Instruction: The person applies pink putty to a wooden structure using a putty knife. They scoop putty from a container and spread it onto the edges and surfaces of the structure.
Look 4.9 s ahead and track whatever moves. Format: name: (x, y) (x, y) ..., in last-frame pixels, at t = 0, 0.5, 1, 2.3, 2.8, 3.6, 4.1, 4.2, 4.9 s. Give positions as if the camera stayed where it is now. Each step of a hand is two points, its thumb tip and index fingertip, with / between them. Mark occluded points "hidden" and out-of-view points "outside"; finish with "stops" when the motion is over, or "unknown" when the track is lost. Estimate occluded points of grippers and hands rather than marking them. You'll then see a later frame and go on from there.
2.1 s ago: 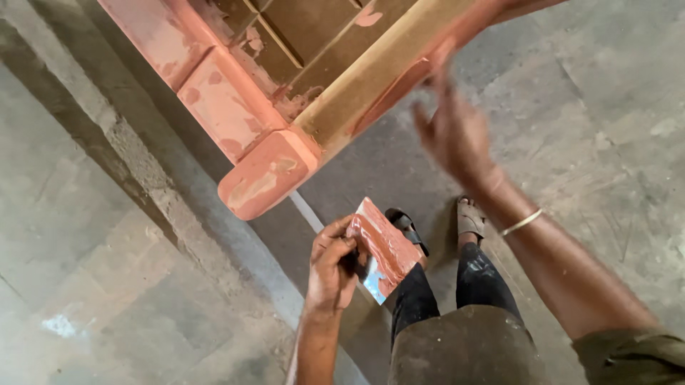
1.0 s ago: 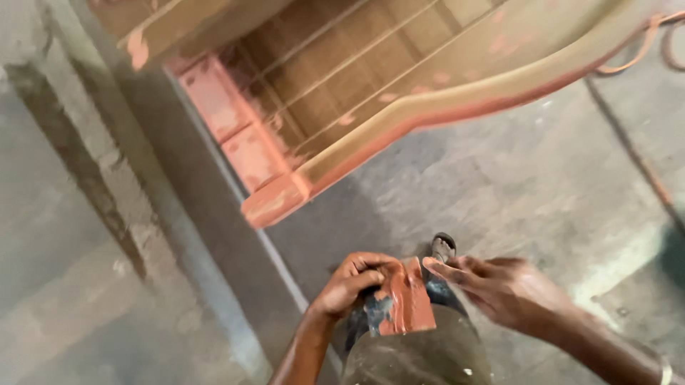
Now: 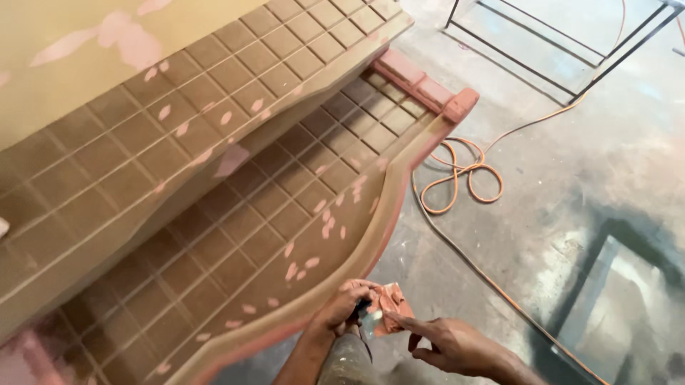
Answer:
flat metal putty scraper: (386, 310) (387, 212) (413, 178) (400, 188) (393, 192) (388, 193) (383, 203) (381, 204) (420, 197)
left hand: (372, 289)/(383, 289) (370, 205)/(377, 199) (396, 175)/(399, 171) (384, 189)/(386, 183) (377, 194)/(379, 190) (372, 196)/(374, 191) (366, 207)/(367, 202) (367, 208)/(368, 205) (402, 190)/(407, 186)
right hand: (418, 355)/(391, 317) (431, 187)/(419, 165) (431, 155)/(419, 125) (436, 188)/(416, 165) (454, 192)/(424, 167) (444, 173)/(423, 150) (440, 176)/(420, 158) (427, 197)/(407, 181) (444, 169)/(414, 159)

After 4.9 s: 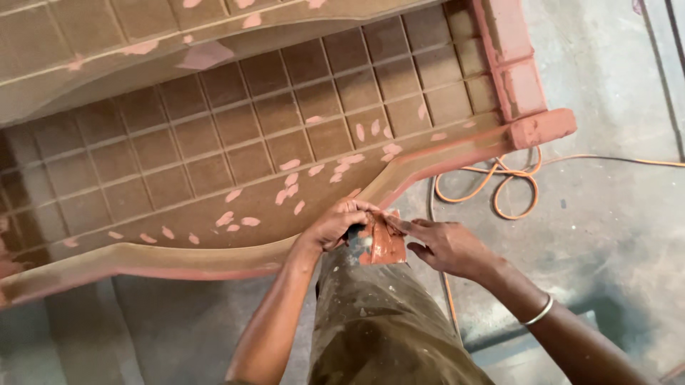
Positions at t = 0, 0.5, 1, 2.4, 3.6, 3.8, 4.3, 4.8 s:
flat metal putty scraper: (379, 237) (345, 212) (311, 207) (317, 221) (297, 240) (290, 237) (271, 225) (265, 217)
left hand: (367, 218)/(379, 215) (324, 207)/(331, 200) (295, 198)/(304, 190) (298, 212)/(305, 207) (279, 232)/(289, 226) (271, 226)/(277, 218) (257, 214)/(267, 208) (251, 205)/(262, 200)
right hand: (413, 248)/(392, 214) (405, 199)/(411, 157) (415, 215)/(407, 172) (416, 229)/(415, 190) (345, 281)/(332, 242) (367, 238)/(375, 190) (388, 238)/(377, 201) (340, 265)/(329, 230)

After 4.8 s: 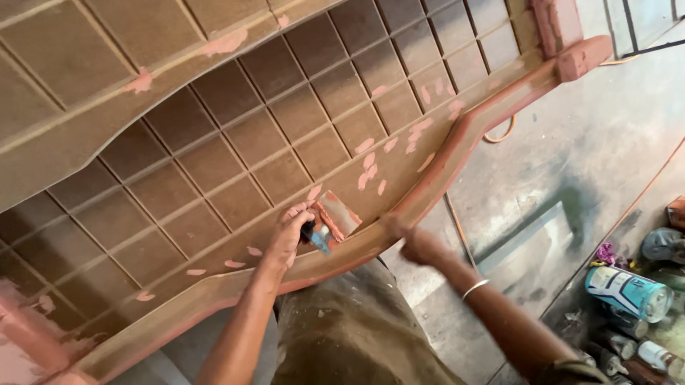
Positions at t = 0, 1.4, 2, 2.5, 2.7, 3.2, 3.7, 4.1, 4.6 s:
flat metal putty scraper: (332, 221) (333, 284) (313, 268) (367, 276) (365, 298) (325, 289) (276, 242) (276, 232) (280, 235)
left hand: (311, 213)/(317, 204) (319, 262)/(330, 254) (294, 256)/(303, 246) (349, 260)/(361, 251) (352, 280)/(367, 270) (316, 279)/(332, 272) (264, 224)/(275, 225) (261, 216)/(273, 214) (265, 217)/(278, 218)
right hand: (409, 244)/(390, 214) (364, 290)/(352, 257) (419, 211)/(417, 207) (422, 229)/(406, 201) (403, 325)/(391, 276) (365, 322)/(359, 281) (339, 271)/(328, 253) (348, 244)/(345, 218) (335, 254)/(333, 226)

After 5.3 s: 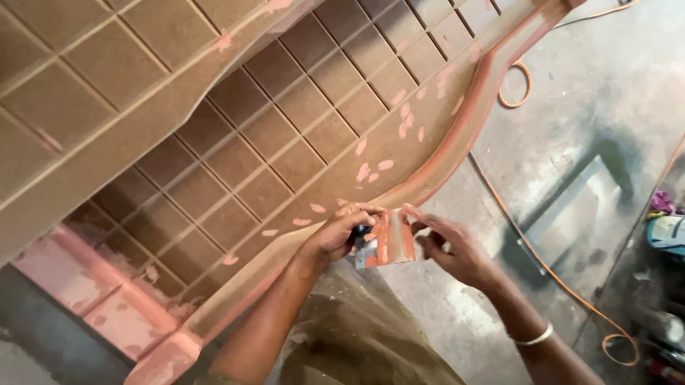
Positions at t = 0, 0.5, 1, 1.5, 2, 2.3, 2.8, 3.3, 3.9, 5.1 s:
flat metal putty scraper: (385, 238) (390, 264) (322, 245) (308, 229) (284, 215) (283, 216) (278, 222) (304, 270) (313, 274) (252, 251)
left hand: (373, 220)/(388, 215) (376, 243)/(387, 239) (299, 239)/(307, 233) (288, 223)/(298, 216) (260, 214)/(267, 205) (261, 214)/(267, 205) (257, 218)/(268, 209) (288, 252)/(300, 243) (287, 260)/(300, 255) (225, 246)/(233, 240)
right hand: (423, 245)/(409, 207) (427, 279)/(406, 249) (391, 200)/(402, 165) (416, 205)/(418, 167) (331, 244)/(328, 209) (337, 237)/(323, 189) (391, 222)/(382, 182) (330, 269)/(306, 230) (351, 337)/(310, 301) (304, 250)/(289, 225)

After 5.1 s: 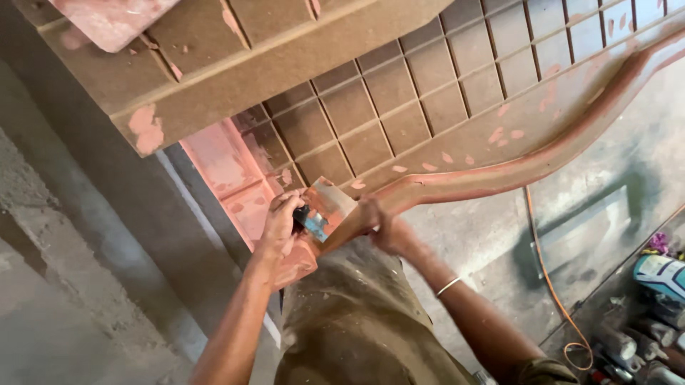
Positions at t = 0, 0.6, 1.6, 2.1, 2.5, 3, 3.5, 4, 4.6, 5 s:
flat metal putty scraper: (324, 210) (323, 205) (330, 237) (318, 219) (334, 209) (421, 231) (402, 282) (307, 272) (308, 266) (312, 258)
left hand: (299, 197)/(305, 193) (297, 196)/(301, 196) (313, 222)/(328, 209) (295, 213)/(305, 204) (309, 210)/(315, 200) (397, 226)/(403, 207) (380, 273)/(390, 257) (282, 282)/(284, 263) (281, 272)/(289, 252) (284, 265)/(292, 245)
right hand: (372, 222)/(369, 193) (403, 226)/(395, 185) (383, 231)/(350, 208) (394, 218)/(369, 195) (459, 194)/(438, 155) (474, 228)/(437, 181) (447, 262)/(413, 266) (313, 230)/(282, 215) (293, 208)/(260, 192) (301, 210)/(278, 200)

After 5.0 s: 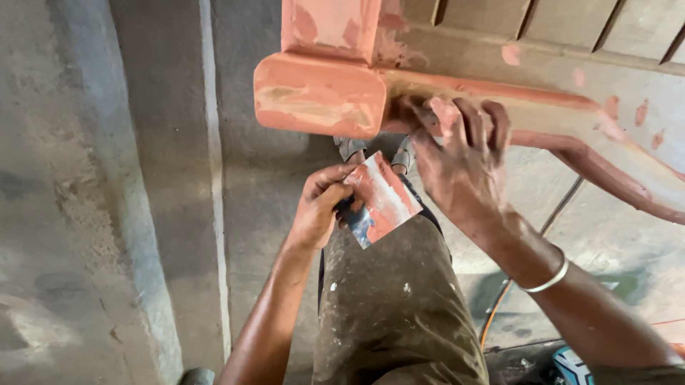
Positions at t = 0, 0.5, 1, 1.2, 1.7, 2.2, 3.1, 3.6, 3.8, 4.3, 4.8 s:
flat metal putty scraper: (380, 200) (371, 192) (373, 204) (374, 210) (350, 208) (363, 233) (489, 234) (531, 249) (545, 249) (557, 250) (557, 235)
left hand: (347, 190)/(367, 175) (345, 178)/(360, 165) (341, 190)/(362, 176) (348, 192)/(365, 177) (324, 196)/(338, 183) (338, 210)/(353, 197) (476, 216)/(483, 209) (520, 231)/(525, 226) (534, 233)/(538, 225) (549, 228)/(552, 224) (550, 210)/(556, 209)
right hand: (419, 143)/(408, 118) (433, 192)/(401, 190) (416, 169)/(383, 149) (433, 208)/(391, 191) (404, 160)/(433, 77) (417, 215)/(379, 179) (600, 227)/(607, 202) (619, 208)/(637, 179) (628, 208)/(646, 182) (622, 238)/(620, 212) (623, 229)/(631, 207)

